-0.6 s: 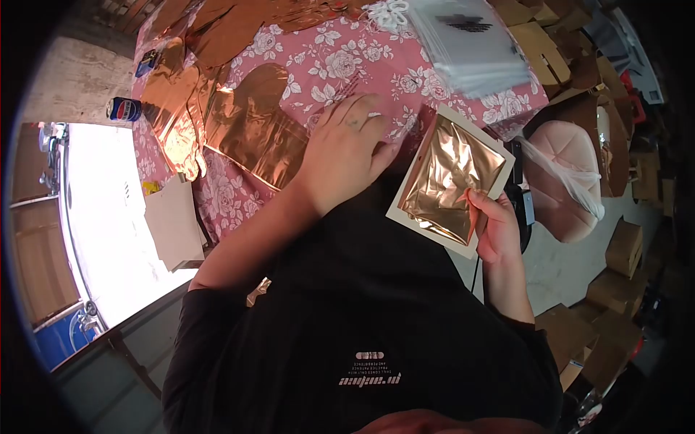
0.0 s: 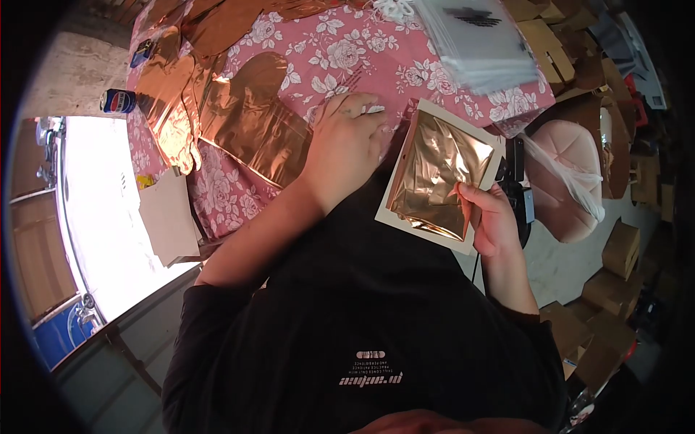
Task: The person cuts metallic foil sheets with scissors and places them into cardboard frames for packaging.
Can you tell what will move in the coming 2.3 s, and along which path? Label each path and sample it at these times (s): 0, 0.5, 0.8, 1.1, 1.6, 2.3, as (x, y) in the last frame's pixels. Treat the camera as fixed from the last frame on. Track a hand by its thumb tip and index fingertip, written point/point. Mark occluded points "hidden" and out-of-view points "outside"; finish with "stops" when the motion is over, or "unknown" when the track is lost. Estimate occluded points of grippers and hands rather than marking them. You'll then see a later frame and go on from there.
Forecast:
folded copper foil on cardboard backing: (440, 176) (429, 176) (438, 160) (437, 157) (439, 153) (435, 138)
clear plastic bag with printed text: (350, 95) (358, 96) (359, 105) (362, 107) (358, 109) (352, 90)
left hand: (378, 131)/(381, 114) (387, 131)/(389, 124) (387, 145)/(391, 132) (389, 148)/(393, 132) (389, 155)/(397, 134) (394, 134)/(401, 111)
right hand: (465, 186)/(463, 175) (454, 182)/(452, 175) (458, 168)/(461, 151) (456, 164)/(462, 149) (452, 162)/(458, 155) (439, 153)/(445, 139)

